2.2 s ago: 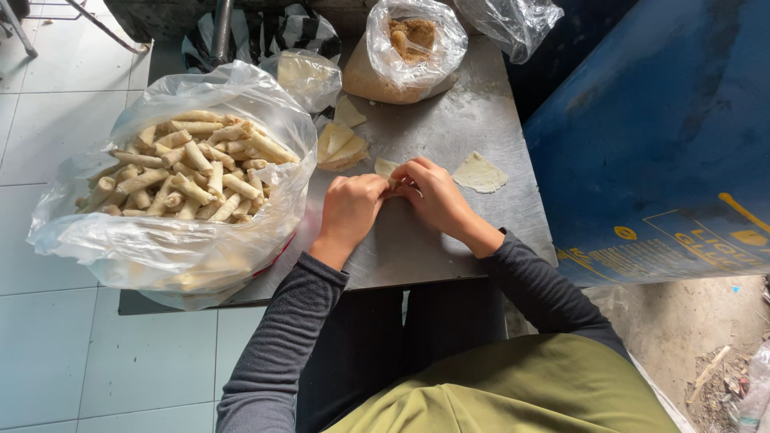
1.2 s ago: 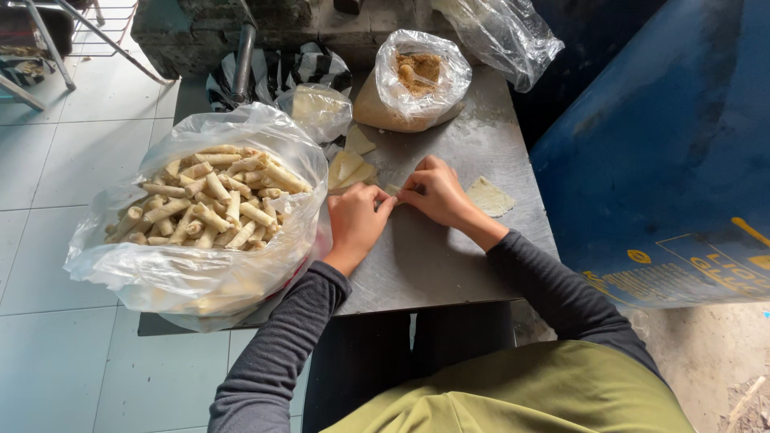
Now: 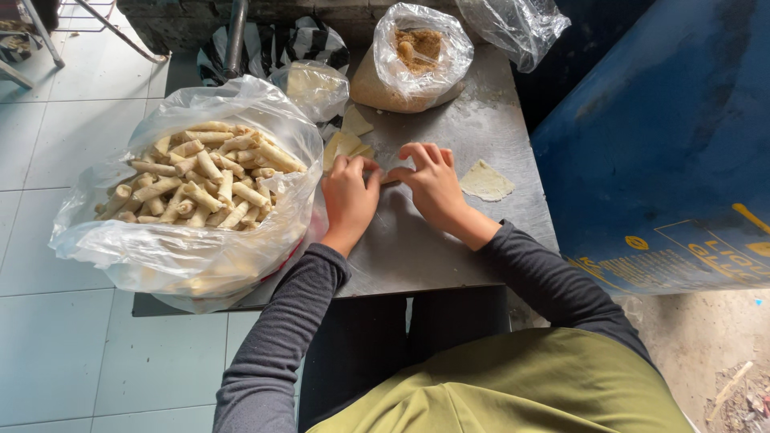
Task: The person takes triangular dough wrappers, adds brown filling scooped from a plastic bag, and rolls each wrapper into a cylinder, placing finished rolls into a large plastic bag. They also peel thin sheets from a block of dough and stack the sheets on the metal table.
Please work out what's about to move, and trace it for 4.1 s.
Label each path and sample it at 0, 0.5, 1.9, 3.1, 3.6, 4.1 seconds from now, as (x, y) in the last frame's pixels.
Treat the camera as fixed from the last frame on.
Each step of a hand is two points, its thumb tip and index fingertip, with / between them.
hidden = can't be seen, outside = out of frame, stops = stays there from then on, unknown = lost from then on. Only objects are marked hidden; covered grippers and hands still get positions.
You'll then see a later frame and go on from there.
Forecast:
clear plastic spoon: (413, 53) (413, 53) (413, 53) (443, 32) (455, 42) (487, 42)
left hand: (380, 172)/(373, 169) (389, 176)/(383, 173) (431, 158)/(421, 154) (439, 140)/(433, 135) (435, 141)/(430, 141) (458, 149)/(455, 146)
right hand: (408, 181)/(393, 175) (456, 189)/(457, 174) (454, 52)/(463, 35) (460, 27)/(451, 22) (476, 17)/(470, 23) (514, 18)/(507, 21)

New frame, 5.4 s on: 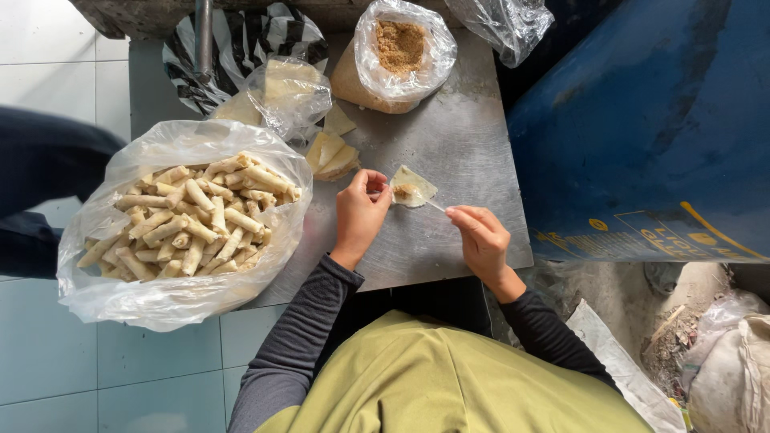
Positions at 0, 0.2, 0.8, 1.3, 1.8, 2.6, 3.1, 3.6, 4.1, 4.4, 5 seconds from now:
triangular dough wrapper: (411, 188) (410, 191) (403, 185) (397, 188) (392, 184) (387, 190) (386, 193) (388, 205) (382, 193) (369, 187) hidden
clear plastic spoon: (425, 201) (442, 182) (386, 60) stops
left hand: (390, 187)/(384, 181) (387, 186)/(383, 184) (388, 185)/(383, 178) (394, 211)/(391, 199) (389, 198)/(383, 197) (383, 201)/(375, 198) (379, 198)/(373, 197) (382, 212)/(378, 209) (372, 177)/(365, 178) (364, 199)/(355, 192) (95, 304)/(32, 302)
right hand: (458, 216)/(450, 210) (480, 198)/(475, 187) (417, 145)/(428, 127) (410, 192)/(416, 187) (395, 198)/(392, 193) (389, 197)/(399, 190) (391, 196)/(396, 194) (396, 206)/(398, 203) (391, 164)/(396, 161) (388, 171)/(386, 165) (288, 190)/(284, 183)

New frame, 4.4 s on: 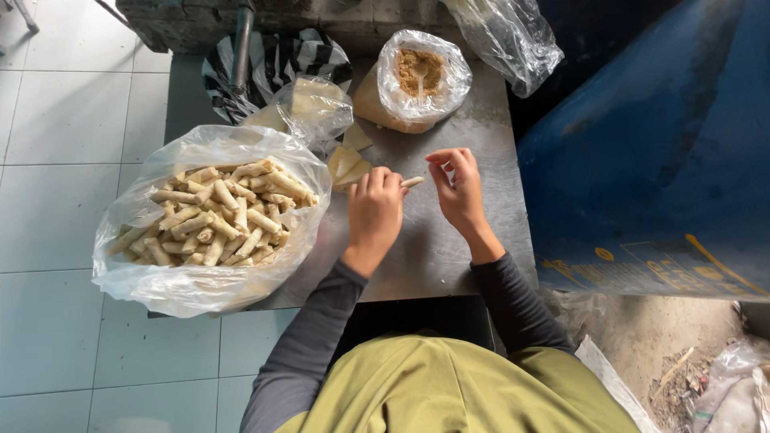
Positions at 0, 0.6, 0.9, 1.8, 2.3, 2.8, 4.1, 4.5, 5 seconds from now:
stack of dough wrappers: (346, 167) hidden hidden (409, 171) (411, 181) (411, 193) (373, 185) (381, 193) (419, 177)
thin dough sheet: hidden hidden hidden hidden hidden (412, 171) (469, 123) stops
left hand: (407, 190)/(399, 183) (203, 237)/(160, 226) (378, 261)/(374, 243) (415, 157)/(426, 157) (419, 171)/(424, 164) (419, 174)/(426, 173) (370, 148)/(386, 139) (376, 153)/(396, 148) (402, 147)/(424, 151)
right hand: (428, 167)/(427, 161) (335, 180)/(331, 174) (339, 169)/(335, 157) (426, 175)/(428, 167) (425, 160)/(422, 164) (424, 174)/(422, 171) (409, 158)/(393, 133) (402, 159)/(397, 152) (426, 179)/(427, 161)

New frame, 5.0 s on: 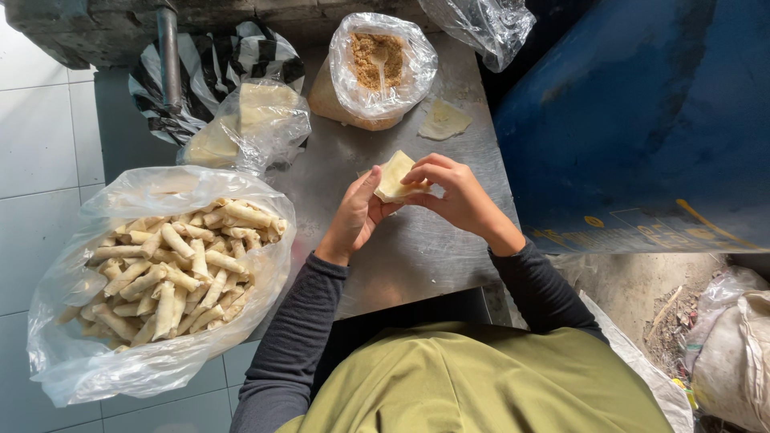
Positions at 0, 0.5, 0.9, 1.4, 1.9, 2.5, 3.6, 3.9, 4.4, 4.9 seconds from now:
stack of dough wrappers: (398, 178) (396, 185) (407, 197) (404, 186) (404, 184) (403, 176) (400, 181) (402, 173) (404, 174) (409, 172)
thin dough sheet: hidden hidden (440, 170) (451, 117) (450, 116) (458, 113) (458, 113) (458, 113) hidden hidden
thin dough sheet: hidden hidden hidden hidden hidden hidden (409, 162) (471, 111) (453, 115) (459, 115)
left hand: (374, 169)/(401, 166) (406, 190)/(410, 175) (401, 197)/(410, 181) (397, 187)/(404, 174) (398, 184)/(405, 171) (414, 192)/(414, 166) (403, 175)/(409, 164) (393, 170)/(400, 162) stops
right hand: (407, 202)/(405, 183) (413, 201)/(415, 191) (455, 155)/(443, 152) (459, 131)/(449, 123) (458, 133)/(442, 125) (420, 182)/(417, 178) (418, 172)/(413, 170) (480, 110)/(471, 102) (468, 132)/(456, 123) (444, 146)/(446, 125)

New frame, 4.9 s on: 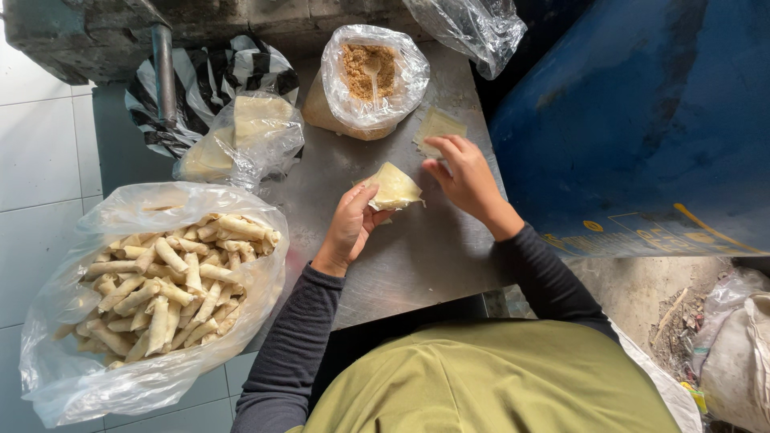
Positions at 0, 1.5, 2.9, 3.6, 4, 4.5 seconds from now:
stack of dough wrappers: (392, 188) (388, 194) (393, 198) (394, 195) (397, 195) (394, 205)
thin dough sheet: hidden hidden (432, 162) (440, 147) stops
left hand: (374, 186)/(388, 174) (382, 190)/(387, 181) (390, 196)/(397, 183) (386, 190)/(395, 180) (403, 221)/(408, 180) (402, 202)/(406, 185)
right hand: (425, 162)/(427, 141) (450, 152)/(441, 143) (443, 156)/(437, 148) (456, 165)/(442, 157) (410, 216)/(406, 196) (416, 196)/(411, 194)

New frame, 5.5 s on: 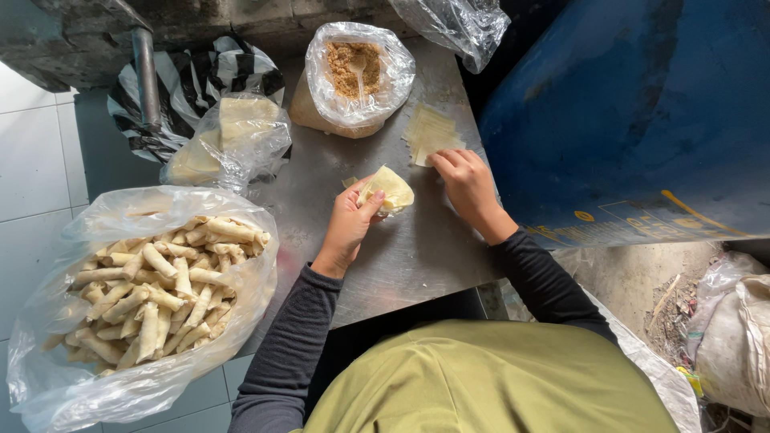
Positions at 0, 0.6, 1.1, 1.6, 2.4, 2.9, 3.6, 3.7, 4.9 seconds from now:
left hand: (382, 191)/(387, 174) (384, 191)/(388, 174) (386, 193)/(393, 178) (382, 189)/(389, 174) (382, 190)/(389, 174) (387, 203)/(393, 176) (401, 213)/(404, 178) (401, 207)/(404, 181) (397, 196)/(402, 179)
right hand: (444, 167)/(433, 159) (430, 175)/(425, 162) (441, 153)/(437, 149) (442, 168)/(434, 160) (436, 166)/(431, 161) (424, 177)/(425, 161) (409, 203)/(406, 197) (408, 205)/(406, 200) (454, 180)/(442, 170)

